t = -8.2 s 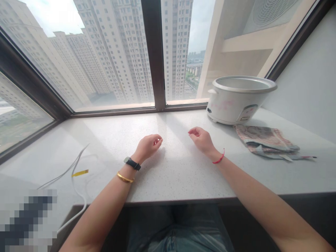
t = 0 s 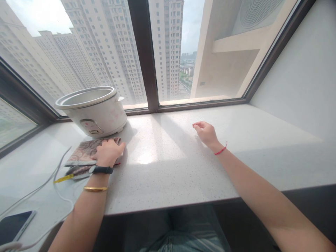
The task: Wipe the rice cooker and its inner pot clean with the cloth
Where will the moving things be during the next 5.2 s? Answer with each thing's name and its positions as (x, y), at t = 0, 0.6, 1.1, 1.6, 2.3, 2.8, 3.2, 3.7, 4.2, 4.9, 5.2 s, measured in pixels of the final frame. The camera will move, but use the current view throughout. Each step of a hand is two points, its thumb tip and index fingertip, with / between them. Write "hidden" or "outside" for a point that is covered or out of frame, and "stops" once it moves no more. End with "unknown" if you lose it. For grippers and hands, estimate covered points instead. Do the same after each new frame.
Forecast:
left hand: (124, 141)/(114, 143) (131, 134)/(131, 132) (132, 134)/(133, 134) (133, 135)/(134, 134) (134, 135)/(136, 135) (133, 134)/(135, 135) (133, 134)/(134, 135) (130, 134)/(132, 135) (133, 129)/(135, 130) (131, 134)/(133, 136) (130, 134)/(132, 135)
right hand: (195, 126)/(193, 126) (198, 122)/(195, 123) (199, 120)/(196, 124) (198, 121)/(194, 126) (196, 122)/(192, 127) (195, 123)/(192, 127) (197, 122)/(193, 127) (196, 123)/(193, 128) (193, 122)/(191, 128) (195, 127)/(194, 134) (204, 124)/(200, 129)

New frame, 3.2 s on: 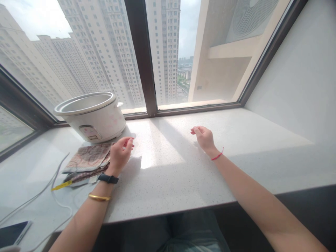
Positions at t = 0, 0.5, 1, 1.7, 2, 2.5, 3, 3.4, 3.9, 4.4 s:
left hand: (132, 140)/(133, 140) (130, 140)/(131, 141) (132, 135)/(134, 136) (131, 139)/(132, 141) (129, 140)/(131, 141) (130, 140)/(132, 141) (124, 139)/(134, 144) (128, 139)/(136, 144) stops
right hand: (194, 127)/(191, 132) (194, 128)/(191, 133) (191, 127)/(189, 133) (193, 132)/(192, 138) (201, 129)/(198, 134) (199, 131)/(196, 136) (198, 132)/(195, 137) (197, 132)/(194, 138) (195, 134)/(193, 139) (194, 134)/(192, 140)

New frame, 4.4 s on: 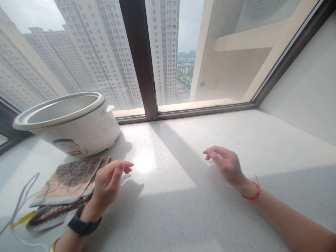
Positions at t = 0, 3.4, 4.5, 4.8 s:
white rice cooker: (76, 133) (162, 126) (166, 125) (166, 125)
gray metal inner pot: (61, 111) (161, 100) (166, 101) (166, 101)
left hand: (122, 163)/(132, 166) (103, 105)/(111, 103) (122, 163)/(115, 159) unknown
right hand: (208, 150)/(204, 157) (195, 92)/(203, 84) (190, 142)/(192, 124) (180, 180)/(174, 171)

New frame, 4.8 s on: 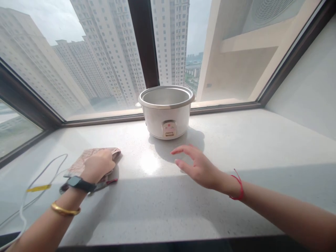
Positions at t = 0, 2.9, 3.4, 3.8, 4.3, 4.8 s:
gray metal inner pot: (166, 97) hidden (110, 138) (161, 161) (177, 164) (167, 162)
pink patterned cloth: hidden (179, 170) (223, 169) (223, 207) (183, 175) (183, 176)
right hand: (176, 162)/(172, 156) (188, 155)/(183, 153) (227, 157)/(221, 144) (201, 196)/(199, 189) (173, 184)/(172, 172) unknown

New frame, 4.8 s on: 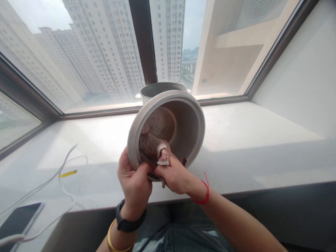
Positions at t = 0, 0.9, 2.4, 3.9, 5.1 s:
gray metal inner pot: (167, 134) (165, 141) (165, 142) (168, 149) (168, 136)
pink patterned cloth: (179, 148) (178, 150) (173, 157) (171, 113) (197, 159)
left hand: (150, 161)/(138, 148) (144, 134)/(149, 115) (148, 149)/(136, 135) (152, 124)/(147, 108) (138, 163)/(132, 155)

